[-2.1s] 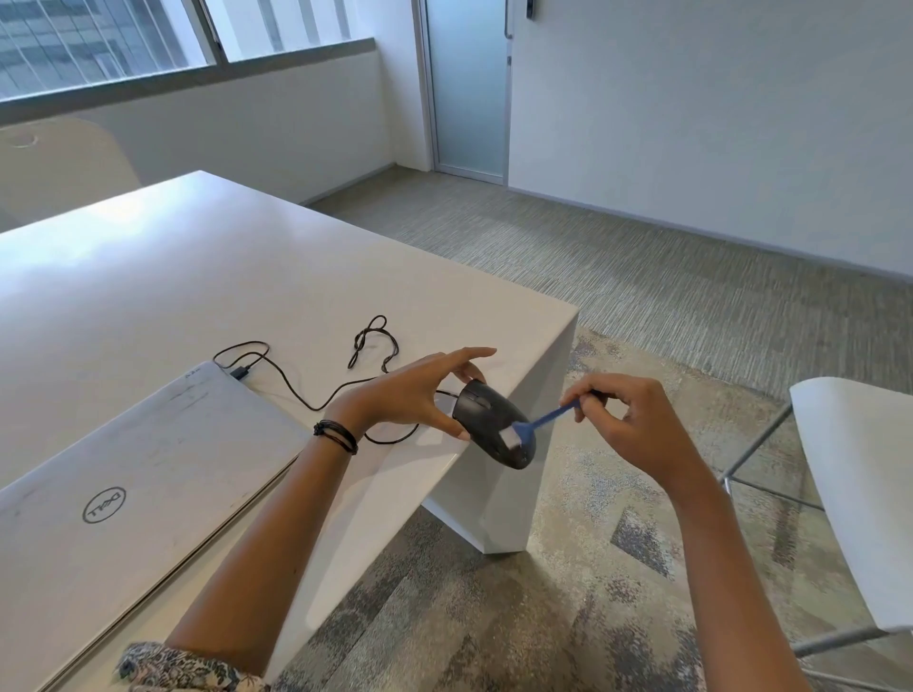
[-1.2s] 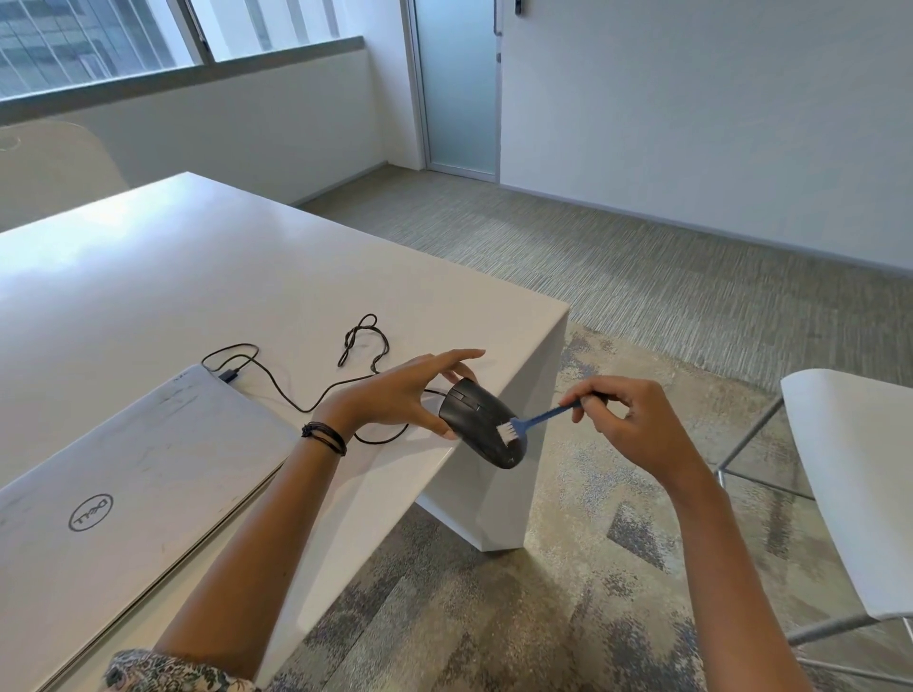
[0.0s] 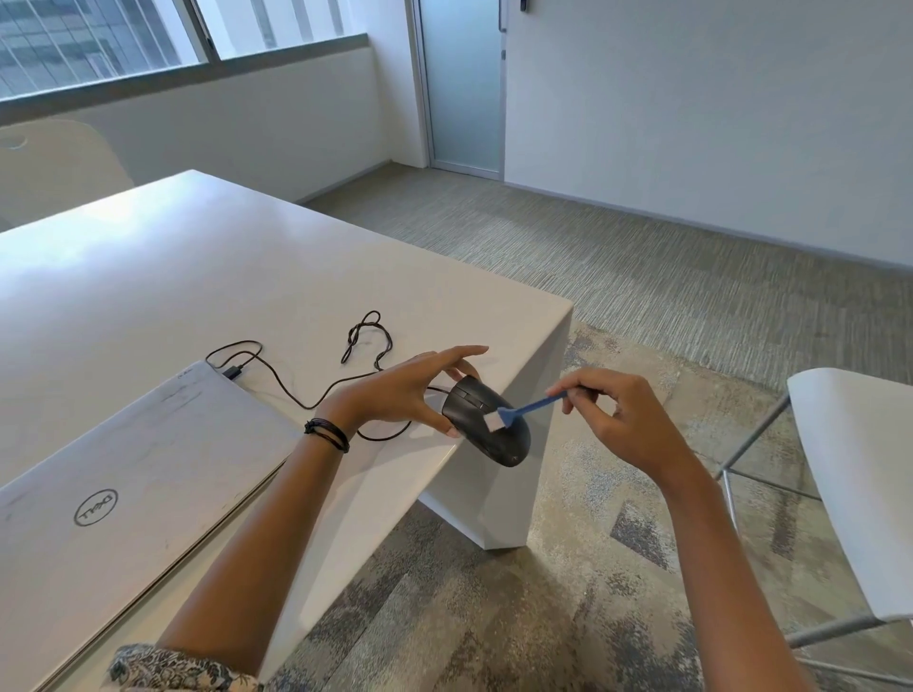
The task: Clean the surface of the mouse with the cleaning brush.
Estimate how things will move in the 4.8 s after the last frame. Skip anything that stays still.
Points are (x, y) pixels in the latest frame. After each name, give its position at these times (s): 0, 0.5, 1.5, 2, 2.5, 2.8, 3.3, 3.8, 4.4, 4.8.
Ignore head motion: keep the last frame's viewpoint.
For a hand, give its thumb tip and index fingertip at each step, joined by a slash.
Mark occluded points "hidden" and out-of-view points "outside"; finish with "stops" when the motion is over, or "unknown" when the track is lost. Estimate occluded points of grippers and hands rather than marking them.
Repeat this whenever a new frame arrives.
small blue cleaning brush: (538, 405) (543, 424) (541, 436) (544, 422) (569, 415) (549, 434) (552, 419) (559, 412) (555, 415) (549, 412)
right hand: (568, 391)/(544, 396) (571, 406)/(550, 417) (565, 424)/(540, 429) (584, 415)/(561, 414) (608, 411)/(586, 411) (580, 423)/(561, 426) (590, 411)/(571, 412) (595, 404)/(573, 404) (591, 404)/(570, 409) (584, 401)/(562, 402)

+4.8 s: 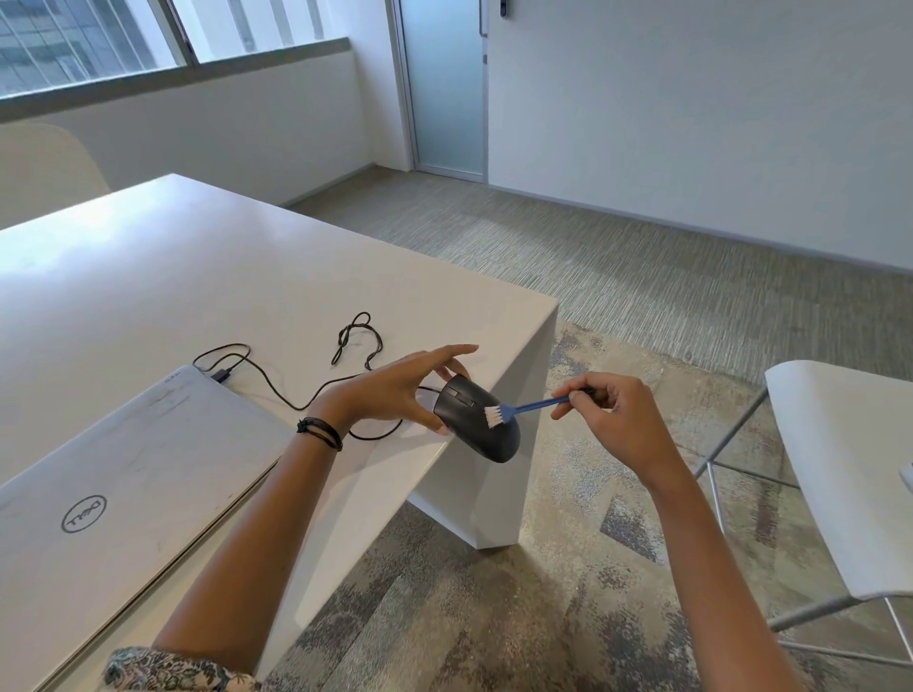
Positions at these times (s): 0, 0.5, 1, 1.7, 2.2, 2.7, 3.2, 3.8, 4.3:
small blue cleaning brush: (538, 405) (542, 407) (555, 392) (536, 402) (528, 397) (550, 404) (579, 400) (579, 403) (536, 417)
right hand: (571, 393)/(550, 395) (577, 393)/(554, 398) (588, 376)/(568, 382) (562, 383)/(546, 393) (558, 382)/(541, 389) (585, 387)/(566, 393) (607, 400)/(588, 397) (604, 398)/(588, 397) (568, 405)/(552, 406)

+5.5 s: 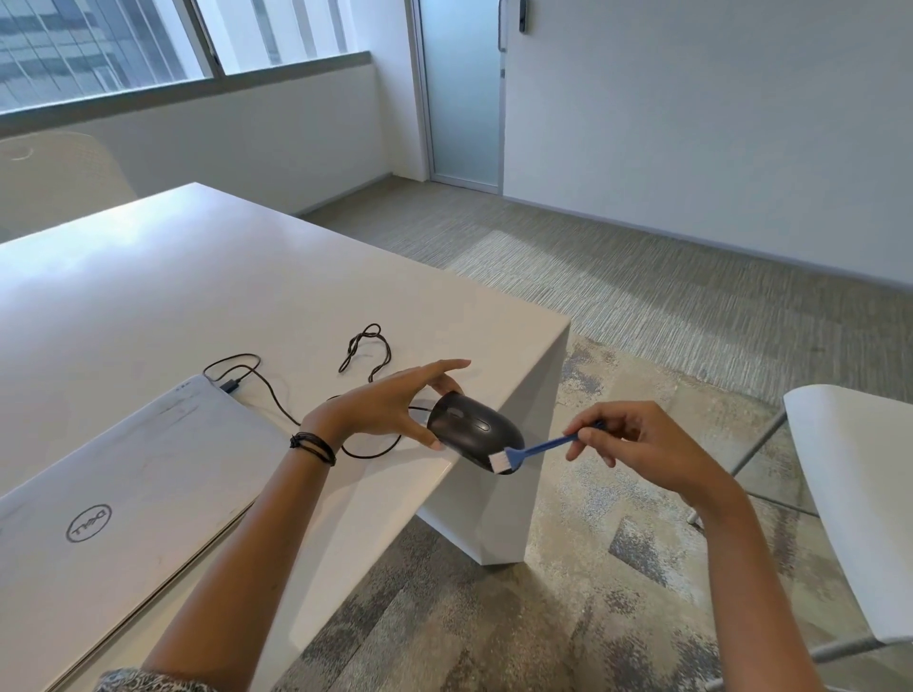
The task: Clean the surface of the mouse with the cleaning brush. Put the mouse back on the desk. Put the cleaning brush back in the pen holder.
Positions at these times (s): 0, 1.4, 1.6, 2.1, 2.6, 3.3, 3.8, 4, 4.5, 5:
black wired computer mouse: (476, 432) (448, 392) (431, 380) (391, 355) (387, 345) (387, 345) (387, 345) (387, 345) hidden hidden
small blue cleaning brush: (544, 447) (524, 308) (496, 303) (446, 286) (359, 266) (127, 275) outside outside outside outside
left hand: (442, 444)/(467, 364) (411, 400)/(437, 359) (400, 389)/(425, 351) (354, 366)/(382, 332) (287, 346)/(307, 310) outside outside outside outside outside
right hand: (577, 434)/(564, 434) (551, 307)/(539, 304) (521, 302)/(510, 299) (472, 290)/(462, 285) (390, 267)/(375, 265) (174, 270)/(148, 269) (10, 334)/outside outside outside outside

